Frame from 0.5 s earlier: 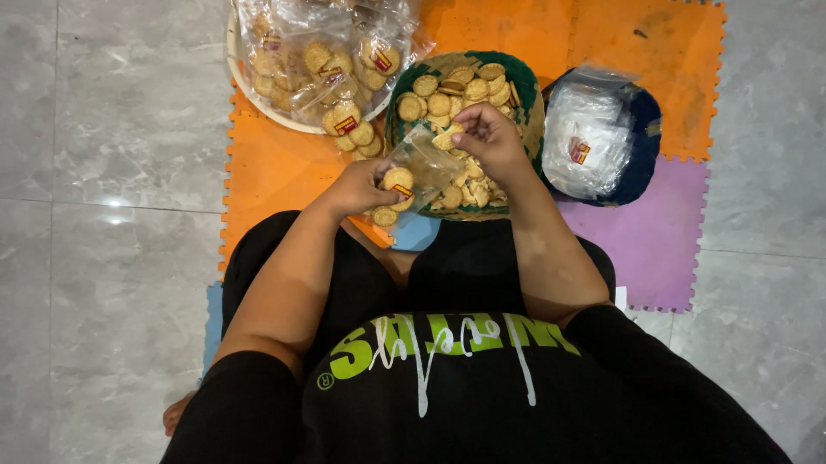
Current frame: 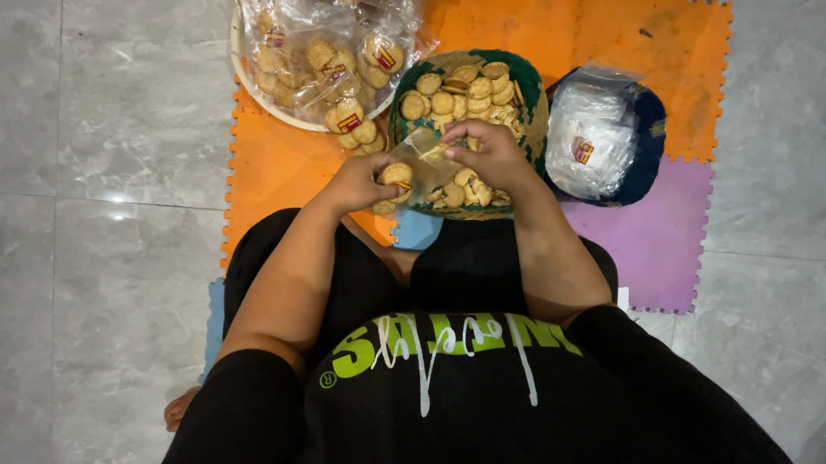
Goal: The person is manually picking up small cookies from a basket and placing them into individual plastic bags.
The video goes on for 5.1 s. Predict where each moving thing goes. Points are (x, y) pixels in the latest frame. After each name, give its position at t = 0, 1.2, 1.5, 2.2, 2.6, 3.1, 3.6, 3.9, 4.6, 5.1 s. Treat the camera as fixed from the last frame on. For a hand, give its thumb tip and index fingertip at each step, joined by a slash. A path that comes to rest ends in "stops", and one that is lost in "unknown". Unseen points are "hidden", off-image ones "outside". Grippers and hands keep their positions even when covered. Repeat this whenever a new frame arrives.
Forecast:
small round cookie: (435, 153) (424, 170) (421, 174) (422, 175) (423, 184) hidden hidden hidden hidden hidden
left hand: (400, 192)/(400, 172) (410, 200)/(406, 182) (409, 188)/(407, 170) (412, 192)/(409, 171) (412, 195)/(412, 179) (419, 190)/(419, 178) (411, 170)/(410, 158) stops
right hand: (443, 156)/(442, 143) (430, 193)/(430, 173) (419, 175)/(433, 154) (437, 178)/(435, 165) (434, 186)/(431, 171) (432, 188)/(427, 175) (431, 147)/(447, 118) (431, 147)/(438, 135) (431, 145)/(430, 137) (428, 148)/(429, 142)

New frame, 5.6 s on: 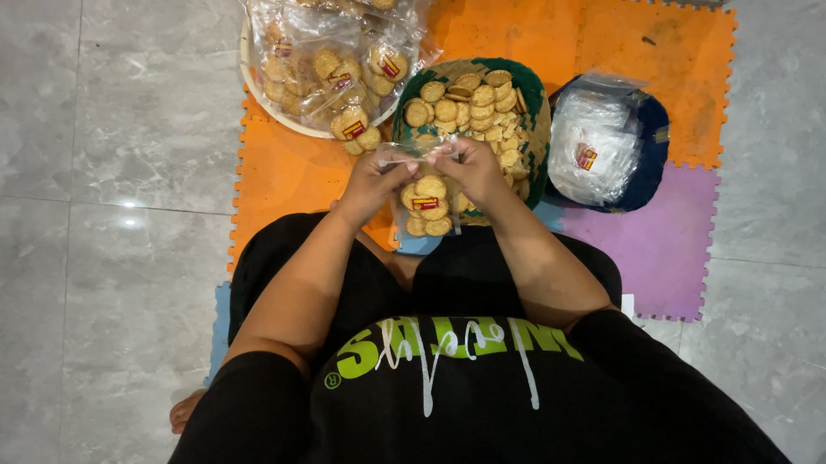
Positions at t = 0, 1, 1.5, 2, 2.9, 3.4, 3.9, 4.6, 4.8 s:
clear plastic cookie bag with red label: (423, 192) (433, 179) (446, 177) (444, 178) (436, 177) (431, 183) (441, 176) (439, 189) (439, 192)
left hand: (418, 167)/(419, 162) (416, 146)/(414, 150) (425, 150)/(424, 150) (416, 145)/(413, 152) (416, 147)/(409, 152) (426, 155)/(423, 153) (412, 144)/(409, 150) (425, 156)/(420, 158) (426, 157)/(422, 157)
right hand: (427, 165)/(431, 160) (449, 140)/(454, 143) (444, 143)/(456, 144) (456, 132)/(464, 144) (448, 144)/(466, 149) (426, 153)/(440, 158) (451, 138)/(462, 147) (435, 153)/(446, 156) (433, 154)/(444, 156)

